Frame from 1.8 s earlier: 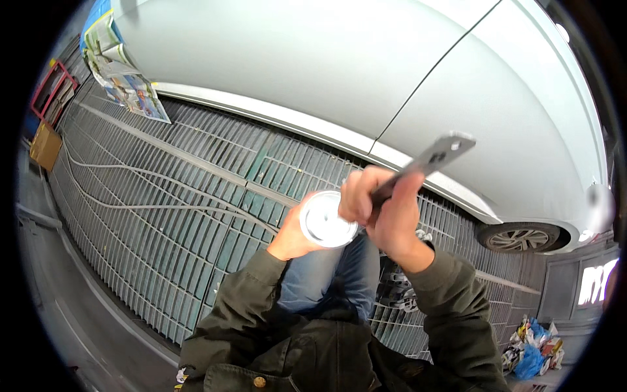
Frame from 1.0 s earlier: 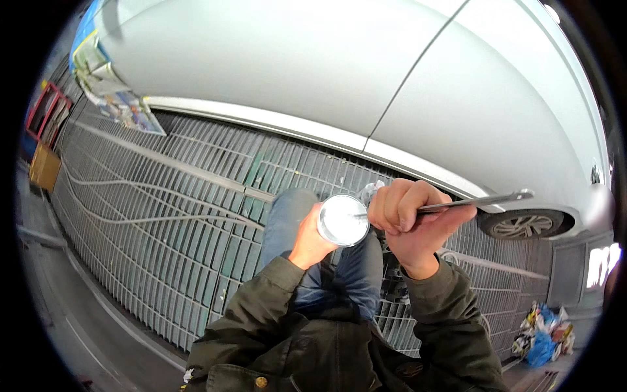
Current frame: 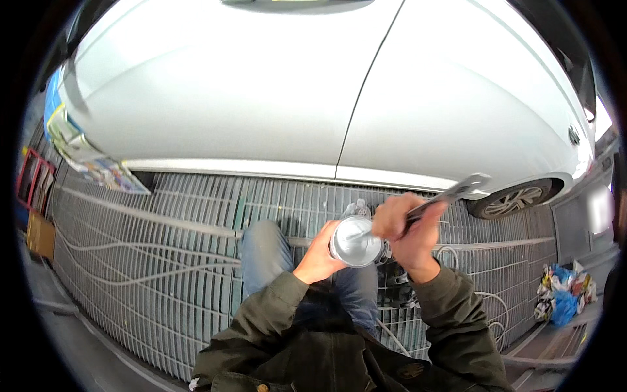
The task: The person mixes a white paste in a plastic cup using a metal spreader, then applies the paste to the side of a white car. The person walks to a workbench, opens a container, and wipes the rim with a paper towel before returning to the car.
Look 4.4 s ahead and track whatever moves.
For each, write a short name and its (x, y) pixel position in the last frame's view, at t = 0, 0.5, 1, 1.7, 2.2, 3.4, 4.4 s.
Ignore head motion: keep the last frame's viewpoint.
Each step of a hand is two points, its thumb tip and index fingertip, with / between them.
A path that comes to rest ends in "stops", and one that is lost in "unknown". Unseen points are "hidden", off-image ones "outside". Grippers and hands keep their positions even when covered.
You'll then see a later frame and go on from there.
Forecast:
plastic cup of white paste: (356, 242) (371, 192) (379, 222) (371, 193) (384, 230) (316, 216) (326, 223)
slotted metal mixing stick: (423, 209) (472, 149) (459, 113) (481, 133) (462, 120) (361, 190) (369, 195)
left hand: (356, 261)/(350, 223) (378, 221)/(368, 183) (355, 252)/(382, 223) (371, 221)/(366, 176) (374, 264)/(389, 220) (335, 236)/(302, 198) (336, 248)/(324, 205)
right hand: (447, 207)/(396, 234) (493, 144)/(442, 169) (489, 82)/(435, 178) (508, 118)/(457, 148) (488, 101)/(436, 162) (384, 174)/(343, 206) (353, 212)/(350, 207)

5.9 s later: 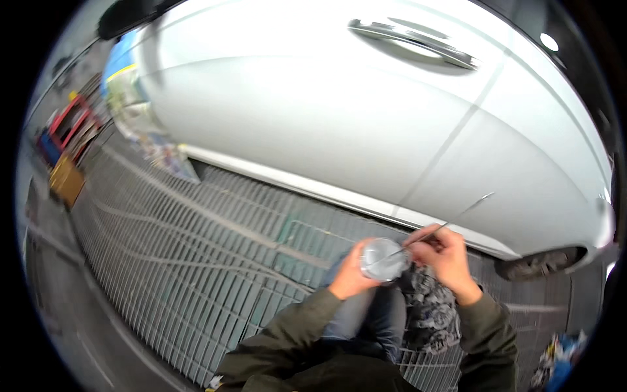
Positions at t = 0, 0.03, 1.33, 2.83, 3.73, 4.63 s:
plastic cup of white paste: (383, 260) (382, 259) (451, 166) (481, 142) (468, 149) (448, 164)
slotted metal mixing stick: (431, 231) (440, 234) (500, 118) (527, 89) (516, 75) (506, 103)
left hand: (387, 279)/(375, 241) (386, 278)/(376, 242) (461, 188)/(440, 164) (495, 170)/(471, 143) (484, 175)/(463, 150) (463, 190)/(445, 164)
right hand: (416, 248)/(416, 244) (414, 252)/(417, 244) (497, 119)/(499, 131) (526, 87)/(524, 97) (529, 52)/(524, 61) (523, 81)/(521, 93)

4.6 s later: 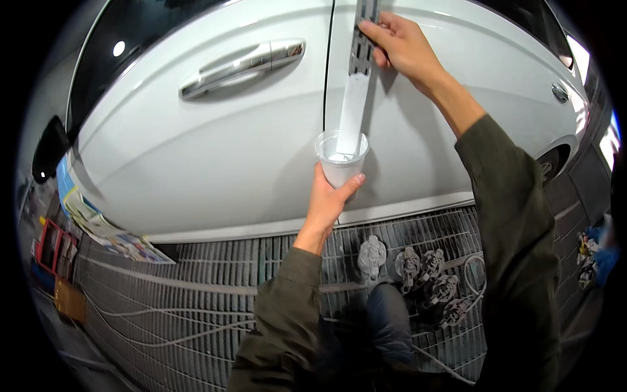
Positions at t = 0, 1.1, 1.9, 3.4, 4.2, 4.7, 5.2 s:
slotted metal mixing stick: (361, 61) (359, 87) (351, 50) (355, 50) (359, 57) (375, 65) (375, 58)
right hand: (364, 26)/(373, 39) (369, 35)/(367, 47) (354, 28)/(353, 39) (358, 32)/(361, 45) (357, 45)/(362, 58) (379, 48)/(383, 63) (379, 39)/(379, 54)

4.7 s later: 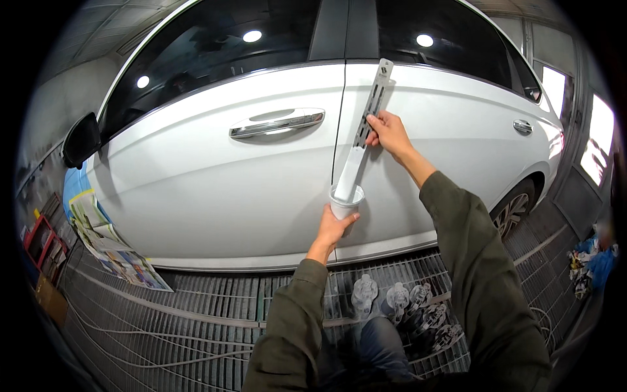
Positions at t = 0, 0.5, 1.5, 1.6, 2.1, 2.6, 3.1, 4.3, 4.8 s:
plastic cup of white paste: (345, 201) (341, 202) (343, 269) (341, 282) (324, 322) (505, 193) (583, 183) (590, 168) (580, 151)
slotted metal mixing stick: (365, 129) (365, 124) (356, 238) (356, 234) (339, 264) (476, 140) (557, 129) (580, 152) (569, 139)
left hand: (358, 215)/(341, 203) (354, 216)/(343, 203) (352, 284)/(338, 260) (349, 292)/(337, 271) (341, 351)/(342, 318) (529, 221)/(510, 204) (593, 198)/(581, 187) (594, 172)/(589, 169) (584, 153)/(579, 152)
right hand: (369, 117)/(370, 127) (368, 111)/(368, 121) (348, 250)/(352, 250) (345, 257)/(350, 255) (432, 357)/(430, 362) (514, 390)/outside unknown

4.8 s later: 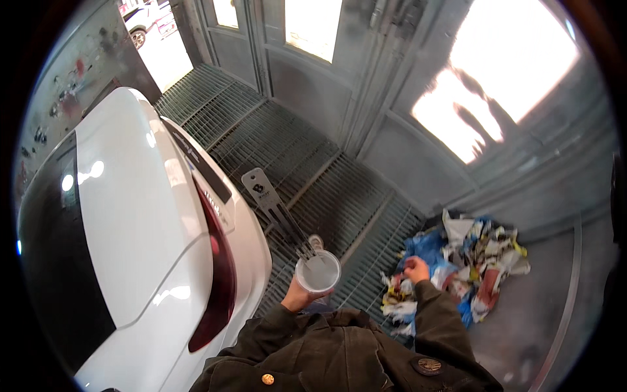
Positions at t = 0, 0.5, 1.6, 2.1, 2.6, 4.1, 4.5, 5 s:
plastic cup of white paste: (317, 271) (271, 131) (186, 54) (174, 45) (158, 47) (138, 43) (141, 54) (129, 55)
slotted metal mixing stick: (279, 215) (225, 106) (157, 61) (156, 53) (141, 55) (127, 46) (130, 57) (120, 60)
left hand: (331, 291)/(321, 260) (290, 132)/(277, 125) (197, 50)/(188, 52) (180, 40)/(170, 47) (165, 42)/(158, 48) (142, 41)/(139, 43) (143, 52)/(140, 54) (132, 52)/(131, 55)
right hand: (404, 270)/(405, 264) (372, 236)/(372, 236) (282, 83)/(282, 85) (239, 64)/(239, 66) (200, 48)/(200, 49) (174, 47)/(176, 49) (182, 50)/(183, 51) (161, 45)/(161, 46)

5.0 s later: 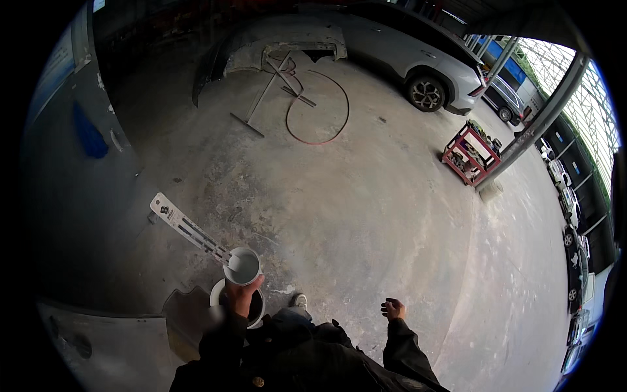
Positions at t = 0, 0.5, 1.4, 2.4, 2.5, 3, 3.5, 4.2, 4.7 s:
plastic cup of white paste: (242, 267) (211, 217) (151, 109) (128, 89) (125, 83) (120, 72) (117, 71) (114, 61) (114, 60)
slotted metal mixing stick: (191, 230) (163, 201) (125, 109) (112, 91) (111, 84) (108, 72) (106, 73) (105, 63) (107, 62)
left hand: (262, 288)/(253, 274) (224, 221)/(214, 214) (160, 108)/(149, 106) (134, 87)/(127, 89) (131, 80)/(125, 83) (125, 70)/(119, 72) (121, 69)/(116, 72) (117, 60)/(113, 61) (117, 58)/(113, 60)
right hand: (385, 309)/(384, 306) (337, 272)/(336, 270) (200, 142)/(200, 146) (194, 94)/(194, 95) (193, 93)/(193, 94) (170, 82)/(170, 84) (162, 67)/(162, 69) (149, 67)/(149, 67) (145, 60)/(144, 60)

